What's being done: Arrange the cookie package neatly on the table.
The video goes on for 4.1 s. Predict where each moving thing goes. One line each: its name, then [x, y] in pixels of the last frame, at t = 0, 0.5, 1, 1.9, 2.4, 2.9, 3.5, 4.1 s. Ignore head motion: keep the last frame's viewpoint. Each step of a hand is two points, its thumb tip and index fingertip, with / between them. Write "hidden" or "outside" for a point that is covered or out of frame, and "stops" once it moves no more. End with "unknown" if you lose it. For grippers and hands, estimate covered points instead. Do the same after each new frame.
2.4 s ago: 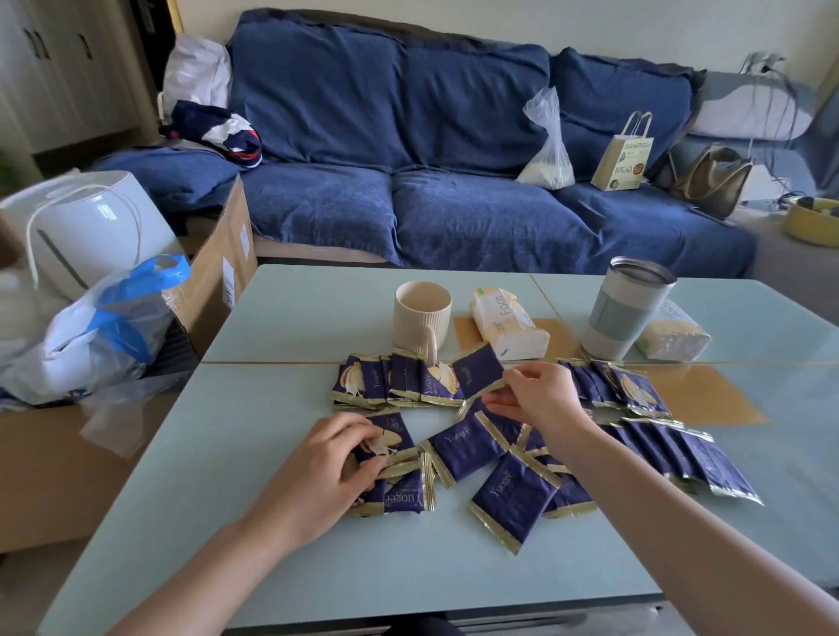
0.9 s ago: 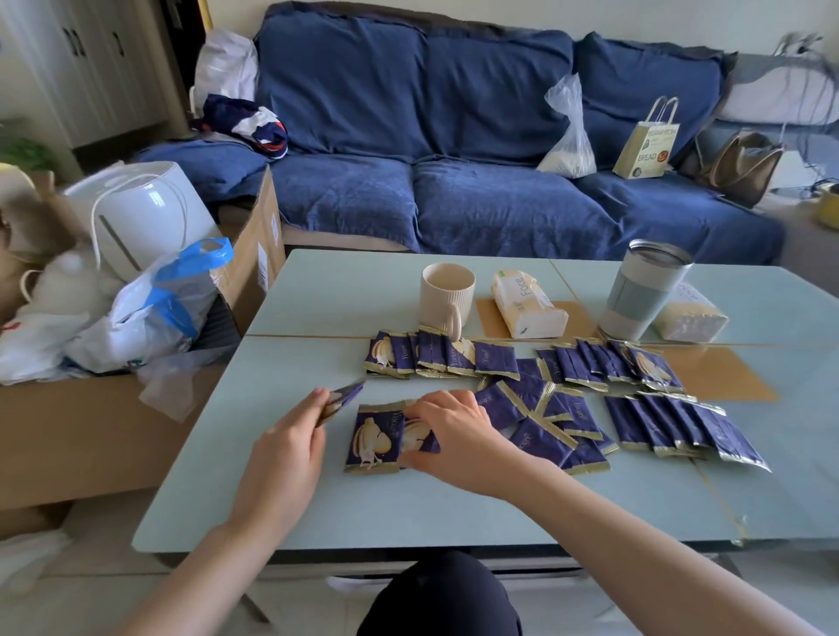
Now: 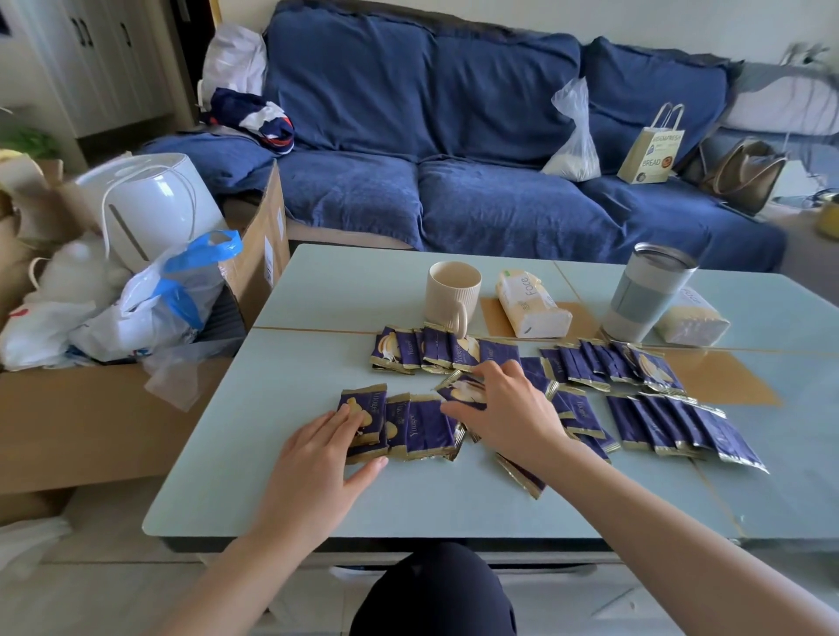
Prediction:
purple and gold cookie packet: [364, 412] [382, 409] [384, 405] [382, 401] stops
purple and gold cookie packet: [465, 393] [462, 409] [461, 412] [459, 411] [459, 411] [456, 411] [443, 412] hidden
purple and gold cookie packet: [524, 472] hidden hidden [461, 441] [456, 437] [463, 443] [473, 410] [473, 410]
purple and gold cookie packet: hidden hidden [560, 439] [560, 439] [560, 439] [560, 439] [560, 439] [542, 457]
left hand: [383, 461]/[364, 410] [411, 460]/[383, 406] [409, 460]/[385, 416] [406, 452]/[378, 398] [443, 441]/[433, 378] [448, 449]/[444, 401] [446, 440]/[435, 424] [470, 453]/[465, 404]
right hand: [441, 402]/[476, 367] [482, 404]/[485, 385] [457, 408]/[467, 408] [445, 451]/[461, 400] [461, 442]/[458, 407] [460, 438]/[466, 380] [464, 439]/[485, 429] [535, 416]/[521, 372]

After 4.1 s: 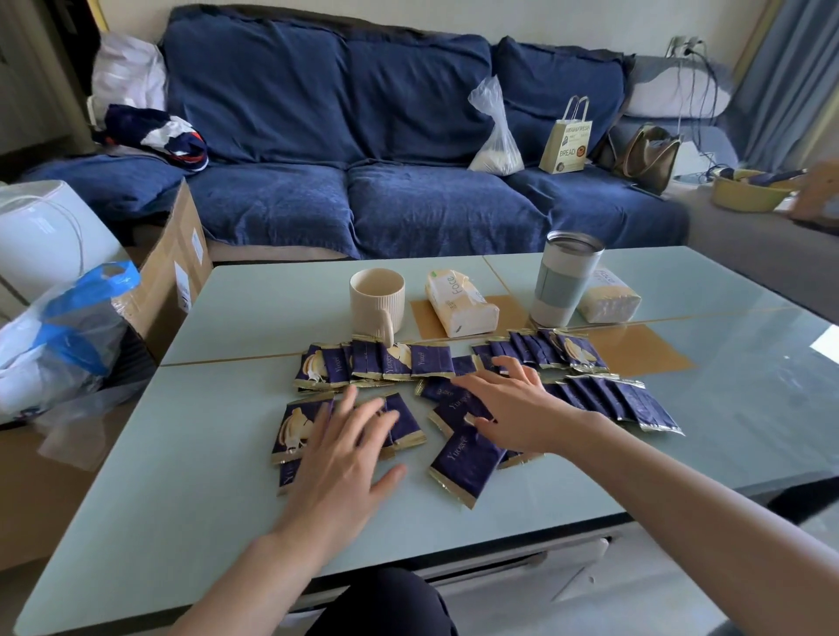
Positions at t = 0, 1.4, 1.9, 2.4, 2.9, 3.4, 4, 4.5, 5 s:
purple and gold cookie packet: [296, 430] [315, 426] [309, 431] [305, 433] [311, 429] [291, 434] stops
purple and gold cookie packet: [468, 462] [428, 415] [428, 415] [428, 415] hidden hidden hidden hidden hidden
purple and gold cookie packet: [446, 389] [412, 349] [461, 390] [430, 393] [437, 408] [439, 410] [428, 427] [433, 431] [430, 434]
purple and gold cookie packet: hidden hidden hidden [516, 407] [509, 408] [502, 409] [510, 419] [491, 427] [469, 432]
left hand: [402, 467]/[394, 416] [320, 469]/[321, 417] [330, 469]/[313, 439] [327, 477]/[308, 431] [364, 458]/[330, 406] [436, 445]/[444, 404] [426, 455]/[436, 418] stops
right hand: [468, 416]/[451, 373] [426, 338]/[419, 333] [483, 385]/[485, 371] [440, 395]/[442, 376] [482, 377]/[475, 375] [480, 442]/[484, 383] [520, 390]/[510, 386] [493, 408]/[483, 404] [459, 456]/[452, 401]

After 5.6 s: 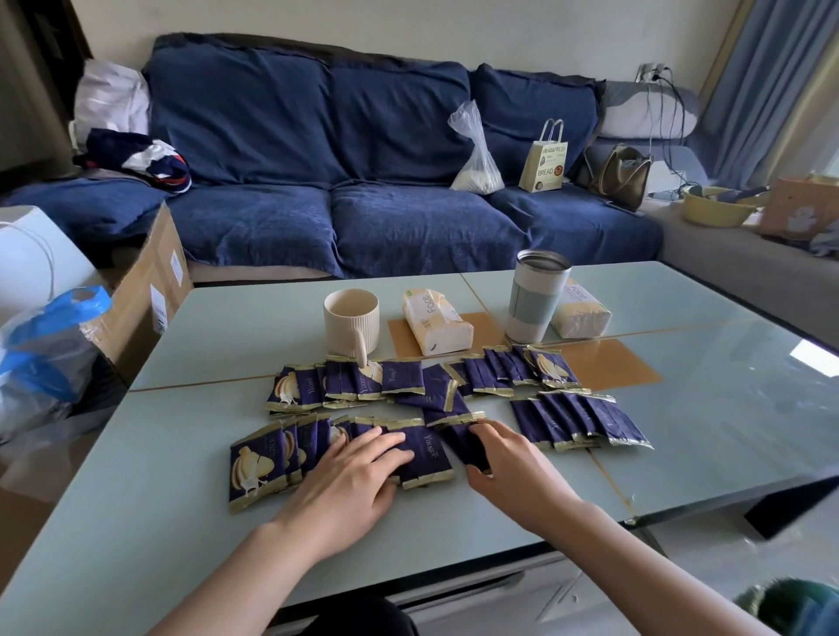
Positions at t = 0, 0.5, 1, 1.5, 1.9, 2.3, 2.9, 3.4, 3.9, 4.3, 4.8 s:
purple and gold cookie packet: [464, 441] [488, 440] [502, 428] [505, 440] [507, 450] hidden hidden hidden hidden hidden hidden
purple and gold cookie packet: [430, 391] [430, 391] [430, 391] [430, 391] [434, 368] [436, 380] [446, 429] [447, 436] [451, 443] stops
purple and gold cookie packet: hidden [453, 408] [453, 408] [453, 408] [455, 406] [457, 403] [459, 401] [450, 398] [494, 429] [488, 442] [488, 442]
left hand: [392, 472]/[416, 438] [436, 489]/[445, 435] [447, 487]/[455, 443] [404, 407]/[415, 380] [409, 389]/[418, 373] [409, 376]/[416, 370] [435, 429]/[427, 399] [434, 434]/[438, 398] [442, 431]/[451, 399] [412, 397]/[415, 373] [414, 399]/[408, 376]
right hand: [468, 459]/[469, 432] [484, 445]/[477, 419] [487, 445]/[501, 430] [458, 422]/[446, 385] [423, 421]/[431, 383] [434, 401]/[445, 383] [465, 415]/[472, 400] [464, 406]/[464, 384] [512, 426]/[511, 413] [482, 394]/[482, 390] [422, 401]/[437, 369]

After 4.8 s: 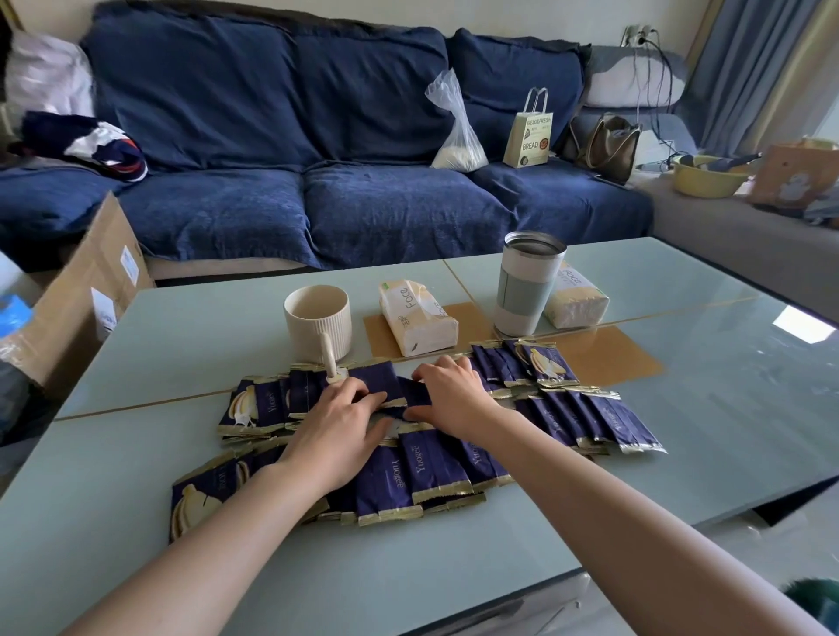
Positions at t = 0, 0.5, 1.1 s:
right hand: [402, 411]/[418, 373] [422, 380]/[447, 366] [441, 379]/[452, 369]

